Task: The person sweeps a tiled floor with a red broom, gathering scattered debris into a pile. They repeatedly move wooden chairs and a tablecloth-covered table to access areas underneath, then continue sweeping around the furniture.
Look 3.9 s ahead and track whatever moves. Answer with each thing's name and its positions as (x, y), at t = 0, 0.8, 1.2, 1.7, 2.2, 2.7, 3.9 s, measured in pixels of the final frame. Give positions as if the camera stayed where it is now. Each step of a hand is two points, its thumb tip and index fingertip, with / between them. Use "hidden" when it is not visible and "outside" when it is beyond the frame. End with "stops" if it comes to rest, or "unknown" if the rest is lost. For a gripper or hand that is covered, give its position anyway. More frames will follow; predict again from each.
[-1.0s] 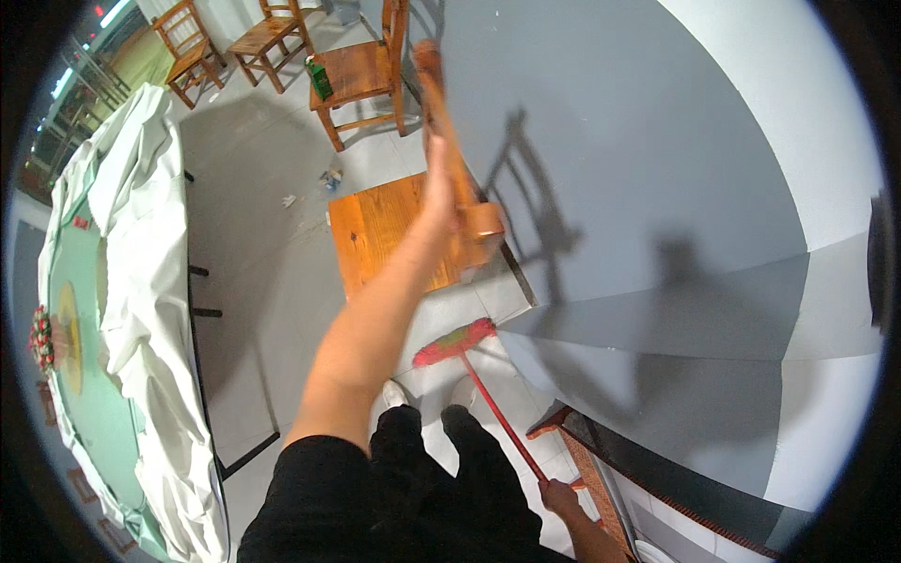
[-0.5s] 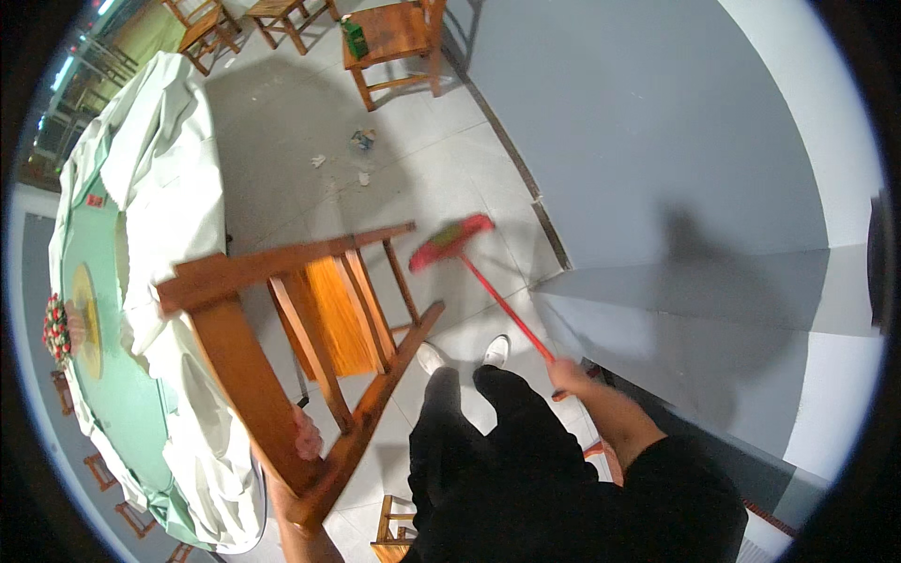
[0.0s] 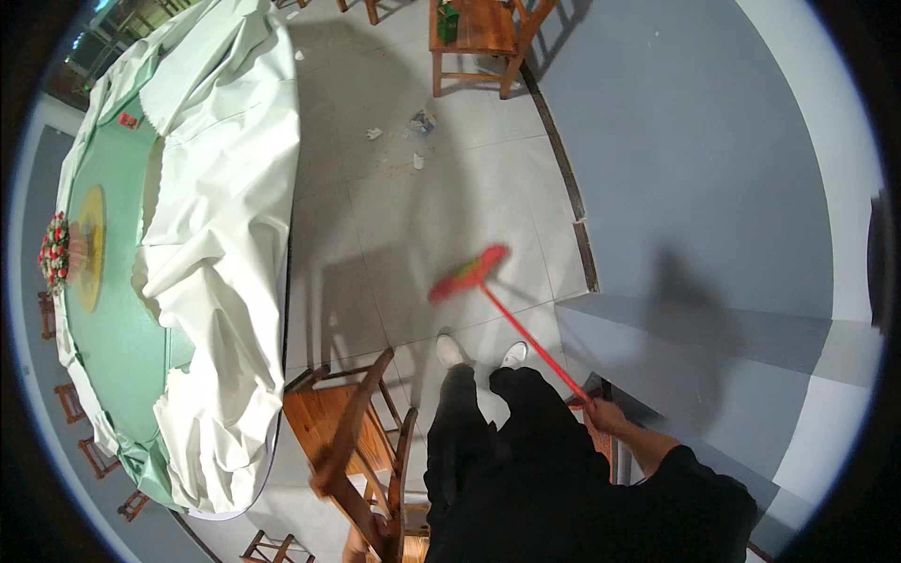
red broom: (496, 301) (490, 270) (543, 268) (559, 283) (516, 145) stops
green carton box: (448, 23) (448, 23) (448, 23) (448, 23) (448, 23) (448, 23) (115, 238)
left hand: (365, 495)/(382, 504) (283, 298)/(255, 264) (276, 267)/(247, 232) (277, 272)/(250, 238) (279, 280)/(253, 249) (433, 71)/(398, 60) (91, 266)/(100, 268)
right hand: (583, 398)/(590, 406) (548, 397)/(551, 411) (559, 387)/(558, 399) (581, 392)/(581, 409) (560, 224)/(567, 237) (573, 227)/(581, 245) (563, 206)/(569, 217)

